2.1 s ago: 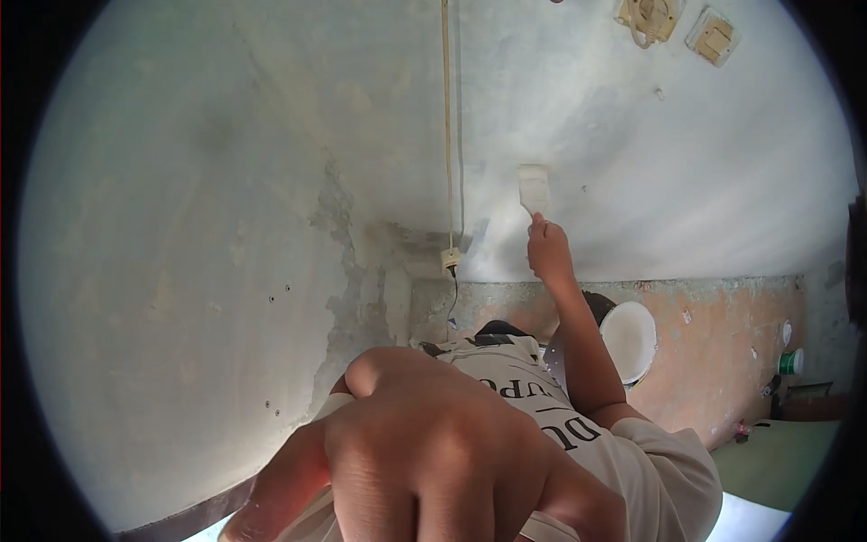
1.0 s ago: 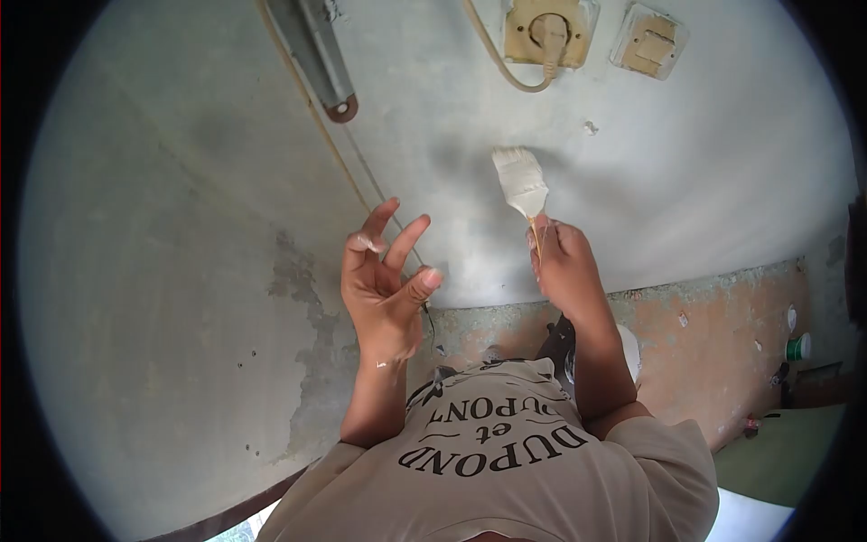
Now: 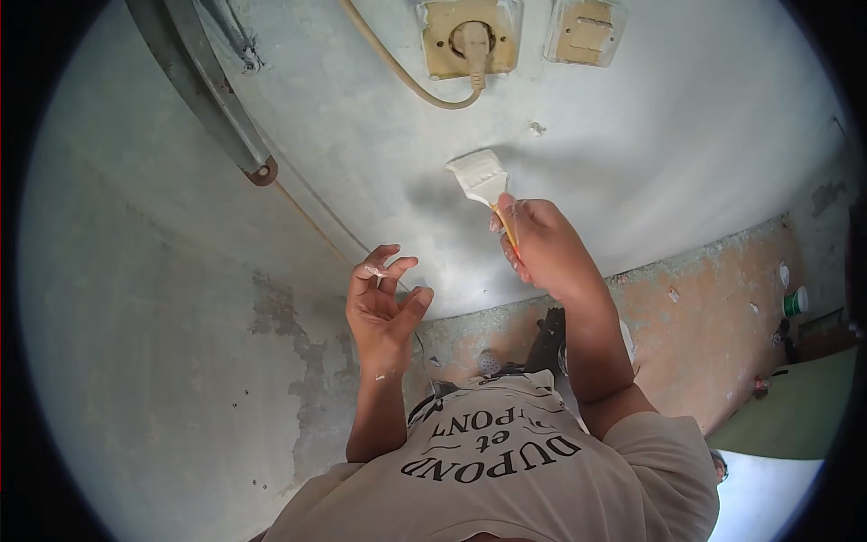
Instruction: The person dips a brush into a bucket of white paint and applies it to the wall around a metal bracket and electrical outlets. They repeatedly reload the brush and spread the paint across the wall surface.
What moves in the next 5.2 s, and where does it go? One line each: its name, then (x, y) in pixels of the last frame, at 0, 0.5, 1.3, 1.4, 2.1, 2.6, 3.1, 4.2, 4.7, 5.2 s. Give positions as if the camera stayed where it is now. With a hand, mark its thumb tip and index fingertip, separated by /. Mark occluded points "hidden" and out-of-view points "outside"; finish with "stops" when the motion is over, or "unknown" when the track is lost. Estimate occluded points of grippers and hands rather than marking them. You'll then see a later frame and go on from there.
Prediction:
paintbrush with yellow and red handle: (492, 198) (478, 234) (423, 192) (407, 188) (397, 205) (410, 256) (357, 230) (424, 301) (407, 203) (446, 294)
left hand: (429, 296)/(390, 267) (408, 284)/(428, 283) (381, 325)/(378, 319) (372, 328)/(370, 332) (340, 346)/(360, 344) (347, 348)/(370, 348) (362, 363)/(376, 357) (355, 384)/(369, 357) (370, 375)/(386, 355) (370, 371)/(385, 353)
right hand: (503, 198)/(496, 235) (477, 252)/(480, 259) (432, 218)/(430, 253) (414, 209)/(414, 233) (408, 220)/(401, 260) (410, 270)/(419, 283) (363, 228)/(365, 272) (420, 303)/(425, 321) (417, 210)/(415, 248) (450, 291)/(444, 310)

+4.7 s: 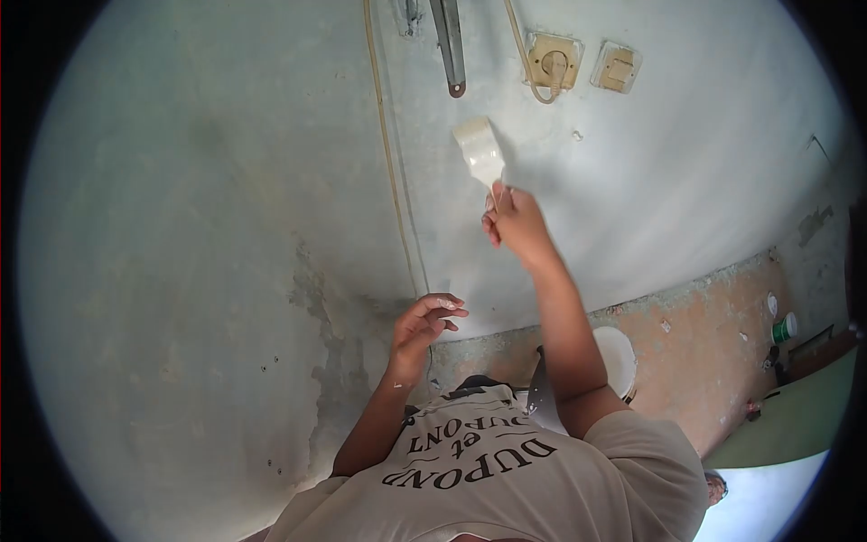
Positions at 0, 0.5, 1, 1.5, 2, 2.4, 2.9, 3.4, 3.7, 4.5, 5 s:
paintbrush with yellow and red handle: (488, 173) (478, 289) (460, 187) (449, 240) (478, 190) (473, 248) (472, 130) (472, 310) (530, 333) (601, 345) (606, 363)
left hand: (439, 324)/(454, 307) (439, 320)/(453, 305) (445, 317)/(459, 304) (415, 321)/(427, 309) (432, 329)/(446, 310) (440, 328)/(454, 310) (447, 330)/(462, 308) (454, 319)/(451, 316) (516, 310)/(519, 311) (597, 317)/(595, 325) (596, 327)/(592, 331)
right hand: (495, 180)/(489, 213) (482, 287)/(476, 303) (465, 200)/(461, 224) (452, 241)/(445, 265) (477, 208)/(472, 225) (474, 252)/(473, 279) (471, 124)/(461, 160) (477, 313)/(485, 331) (534, 335)/(535, 357) (599, 347)/(594, 367) (604, 364)/(597, 377)

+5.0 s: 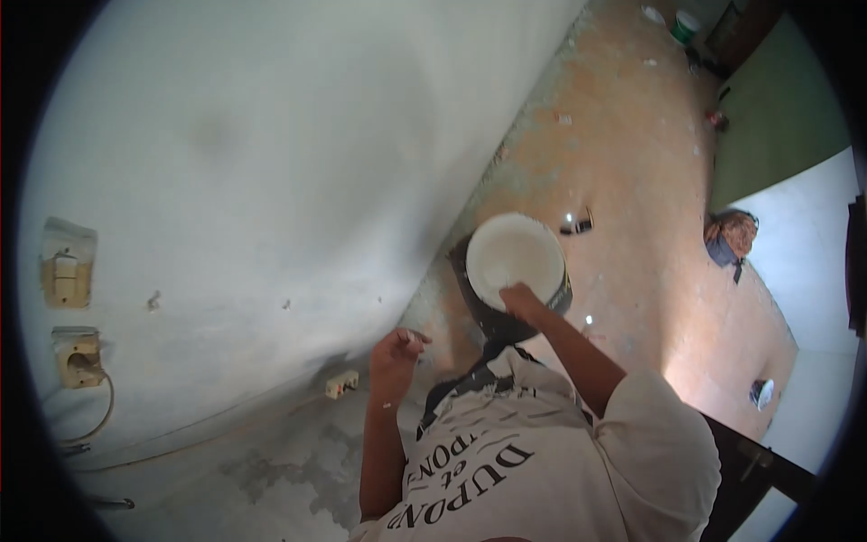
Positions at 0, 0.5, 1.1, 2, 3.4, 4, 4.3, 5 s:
paintbrush with yellow and red handle: (503, 286) (514, 267) (501, 258) (491, 279) (494, 281) (378, 299) (335, 332) (295, 367)
left hand: (419, 339)/(419, 347) (438, 345)/(443, 344) (451, 355)/(453, 349) (450, 337)/(454, 332) (468, 328)/(470, 322) (404, 320)/(405, 305) (364, 345)/(365, 329) (318, 400)/(303, 387)
right hand: (501, 290)/(506, 307) (515, 267)/(517, 277) (496, 257)/(499, 265) (493, 284)/(494, 287) (505, 295)/(498, 297) (409, 325)/(403, 316) (373, 348)/(369, 339) (332, 379)/(326, 382)

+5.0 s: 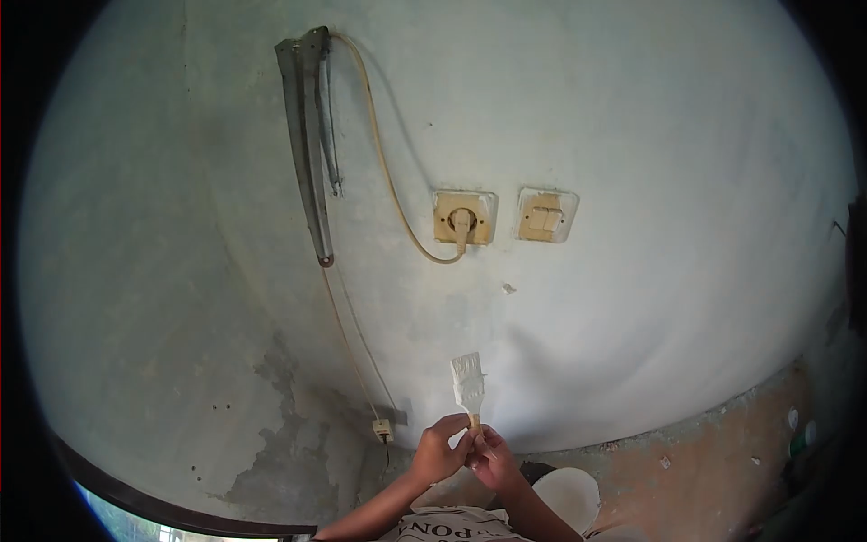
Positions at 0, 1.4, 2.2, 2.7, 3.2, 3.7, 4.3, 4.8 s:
paintbrush with yellow and red handle: (471, 404) (581, 206) outside outside outside outside hidden hidden
left hand: (474, 432)/(474, 417) (320, 274)/(331, 236) (241, 137)/(242, 92) (236, 161)/(237, 102) (175, 151)/(166, 89) (187, 148)/(183, 91) (227, 52)/(236, 13) (241, 16)/outside
right hand: (480, 433)/(470, 430) (580, 262)/(564, 239) outside/(538, 13) outside outside outside unknown

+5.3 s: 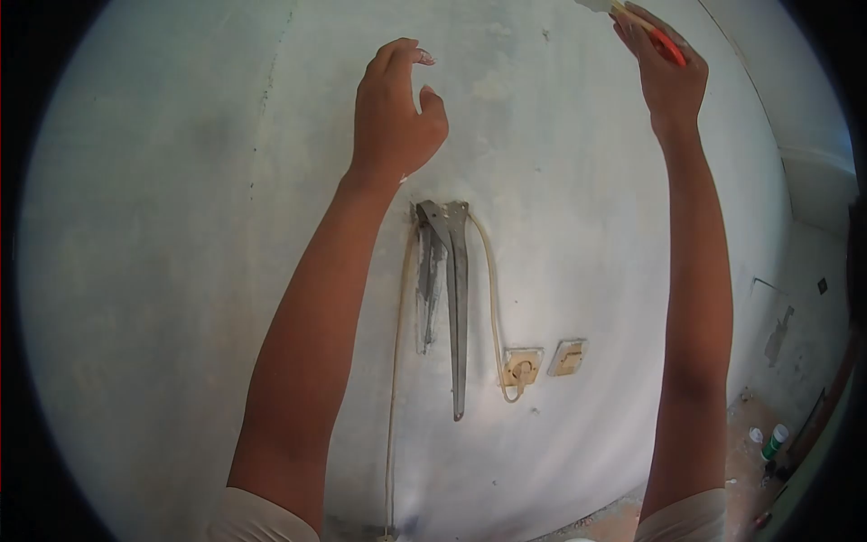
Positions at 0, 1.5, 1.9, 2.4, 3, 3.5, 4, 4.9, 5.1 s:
paintbrush with yellow and red handle: (618, 8) hidden outside outside outside outside outside outside outside
left hand: (418, 87)/(426, 56) (385, 100)/(380, 71) (385, 101)/(382, 72) unknown
right hand: (634, 17)/(630, 9) outside outside outside outside outside (467, 1)/outside outside outside

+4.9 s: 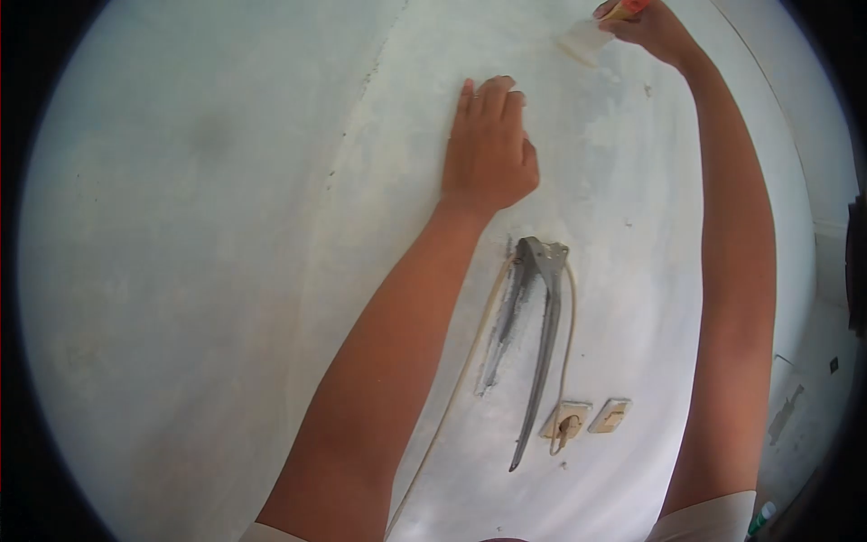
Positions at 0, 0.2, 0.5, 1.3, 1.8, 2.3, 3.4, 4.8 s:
paintbrush with yellow and red handle: (600, 27) (593, 18) (597, 2) outside (613, 26) (631, 59) (591, 62) (580, 23)
right hand: (605, 24)/(608, 21) (600, 3)/(604, 1) outside outside (612, 27)/(614, 27) (639, 62)/(627, 51) (599, 70)/(600, 71) (592, 21)/(586, 27)

